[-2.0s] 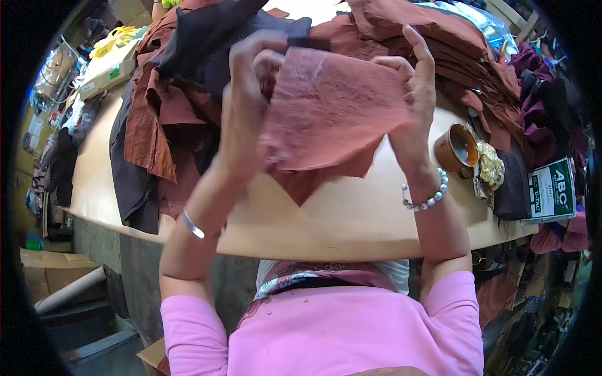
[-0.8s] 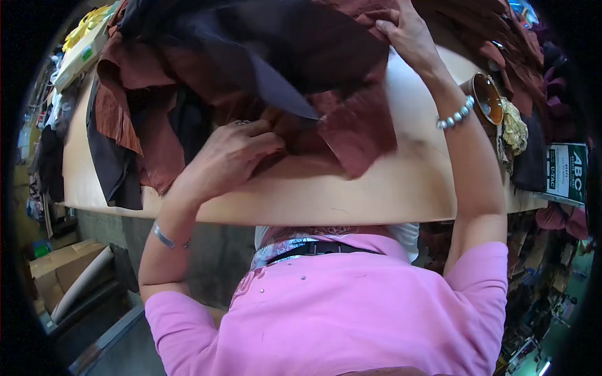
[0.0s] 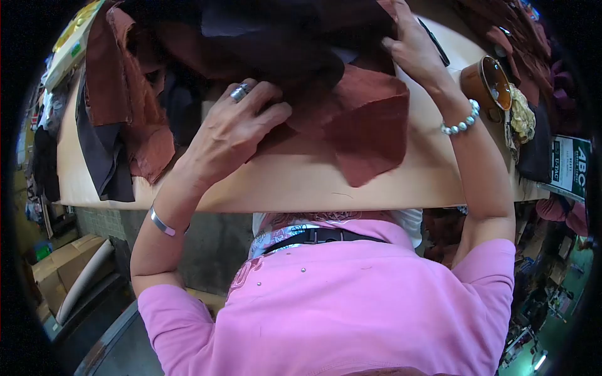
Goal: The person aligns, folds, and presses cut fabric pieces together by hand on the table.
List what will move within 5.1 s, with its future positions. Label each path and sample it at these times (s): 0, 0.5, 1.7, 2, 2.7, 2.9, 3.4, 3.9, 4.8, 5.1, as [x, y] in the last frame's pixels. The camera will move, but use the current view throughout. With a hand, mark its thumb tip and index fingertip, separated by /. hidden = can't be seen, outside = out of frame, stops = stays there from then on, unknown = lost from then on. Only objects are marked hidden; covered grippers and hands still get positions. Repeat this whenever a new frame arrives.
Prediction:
rust-brown and dark navy sewn garment piece: [301, 80] [319, 74] [333, 94] [331, 92] [333, 80] [328, 66] [330, 78] [328, 92] [338, 97] [339, 97]
left hand: [269, 124]/[278, 109] [292, 120]/[314, 107] [296, 133]/[306, 117] [290, 113]/[312, 98] [327, 98]/[318, 56] [318, 83]/[314, 49] [324, 136]/[353, 121] [341, 173]/[369, 153] [349, 176]/[381, 157] [351, 180]/[385, 167]
right hand: [383, 37]/outside [358, 19]/outside [372, 54]/[343, 20] [368, 47]/[340, 12] [357, 26]/outside [357, 19]/outside [391, 67]/[396, 18] [405, 128]/[424, 84] [411, 138]/[412, 101] [410, 138]/[411, 101]

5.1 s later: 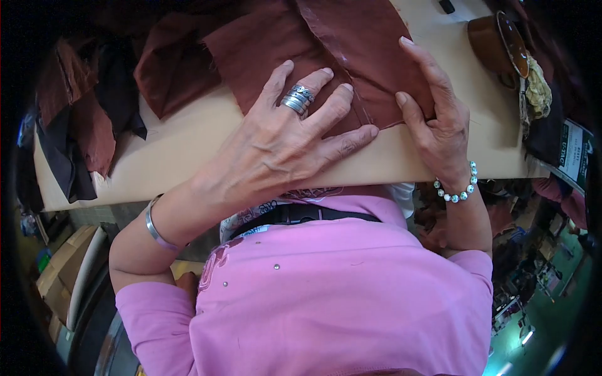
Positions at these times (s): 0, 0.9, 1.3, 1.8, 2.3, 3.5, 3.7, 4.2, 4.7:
rust-brown and dark navy sewn garment piece: [301, 39] [310, 35] [300, 32] [304, 24] [311, 19] [306, 24] [318, 18] [326, 26] [316, 15]
left hand: [322, 148]/[368, 131] [298, 112]/[342, 83] [310, 112]/[344, 76] [294, 89]/[336, 60] [301, 91]/[342, 67] [293, 94]/[343, 71] [292, 76]/[325, 47] [296, 76]/[334, 49] [293, 78]/[334, 51]
right hand: [404, 94]/[406, 44] [405, 58]/[410, 0] [403, 49]/outside [407, 47]/outside [416, 8]/outside [398, 31]/outside [396, 20]/outside [351, 41]/outside [375, 82]/[381, 11]

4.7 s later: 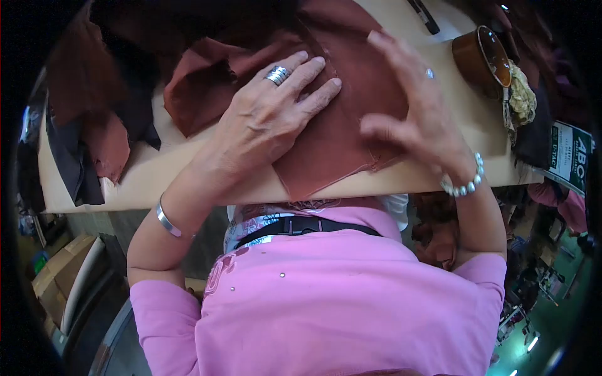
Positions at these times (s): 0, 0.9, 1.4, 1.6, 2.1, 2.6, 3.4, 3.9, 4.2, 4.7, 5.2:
rust-brown and dark navy sewn garment piece: [315, 45] [302, 33] [314, 50] [311, 60] [313, 51] [309, 52] [283, 50] [279, 47] [275, 48] [298, 59] [295, 46]
left hand: [296, 101]/[330, 77] [289, 85]/[327, 64] [280, 57]/[315, 35] [283, 62]/[319, 44] [276, 61]/[304, 41] [281, 57]/[305, 39] [283, 1]/outside outside outside [292, 23]/[310, 6] [266, 47]/[288, 24]
right hand: [366, 104]/[370, 41] [363, 16]/outside [365, 17]/outside [365, 16]/outside [358, 11]/outside outside [323, 54]/[310, 43] [322, 53]/[303, 42] [320, 53]/[302, 42] [345, 13]/outside outside

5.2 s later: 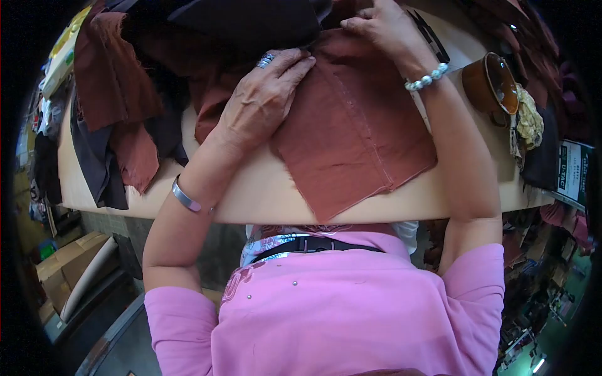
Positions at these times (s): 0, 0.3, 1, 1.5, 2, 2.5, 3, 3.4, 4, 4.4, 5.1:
rust-brown and dark navy sewn garment piece: [315, 80] [313, 81] [316, 79] [300, 77] [294, 75] [293, 77] [292, 73] [297, 70] [296, 72] [292, 87] [312, 67]
left hand: [288, 81]/[308, 59] [290, 83]/[309, 61] [287, 83]/[315, 54] [290, 28]/[289, 12] [282, 15]/[279, 10] [286, 22]/[281, 15] [287, 19]/[276, 8] [302, 34]/[282, 14] [294, 31]/[280, 13] [306, 50]/[286, 17] [301, 26]/[290, 13]
right hand: [343, 19]/outside [357, 19]/outside [355, 21]/outside [332, 79]/[320, 68] [328, 80]/[314, 66] [318, 73]/[306, 56] [320, 72]/[307, 54] [349, 70]/[333, 48] [359, 169]/[337, 149] [354, 187]/[330, 165] [494, 109]/[507, 81]

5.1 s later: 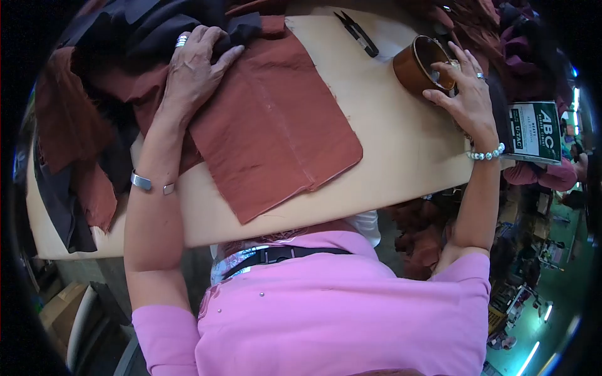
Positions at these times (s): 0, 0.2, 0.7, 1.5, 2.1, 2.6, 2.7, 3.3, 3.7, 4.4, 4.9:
rust-brown and dark navy sewn garment piece: [245, 83] [244, 85] [234, 83] [226, 93] [223, 98] [227, 106] [228, 110] [231, 119] [236, 92] [229, 92] [229, 95]
right hand: [430, 88]/[440, 59] [425, 93]/[434, 63] [390, 79]/[396, 60] [263, 59]/[237, 55] [293, 111]/[260, 100] [304, 140]/[272, 124] [307, 147]/[275, 131] [325, 197]/[304, 172] [432, 101]/[440, 70] [372, 72]/[363, 53] [259, 59]/[233, 56]

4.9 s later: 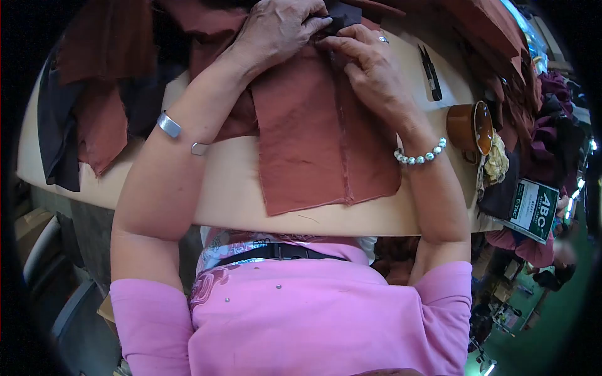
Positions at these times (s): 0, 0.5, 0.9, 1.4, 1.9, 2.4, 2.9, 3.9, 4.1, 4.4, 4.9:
rust-brown and dark navy sewn garment piece: [299, 77] [294, 79] [295, 81] [302, 80] [303, 73] [297, 81] [295, 88] [299, 100] [299, 99] [299, 98] [298, 82]
right hand: [347, 57]/[323, 41] [359, 100]/[336, 87] [359, 122]/[331, 98] [427, 154]/[417, 133] [469, 149]/[481, 126] [364, 108]/[342, 96] [365, 134]/[341, 122] [357, 209]/[348, 193] unknown

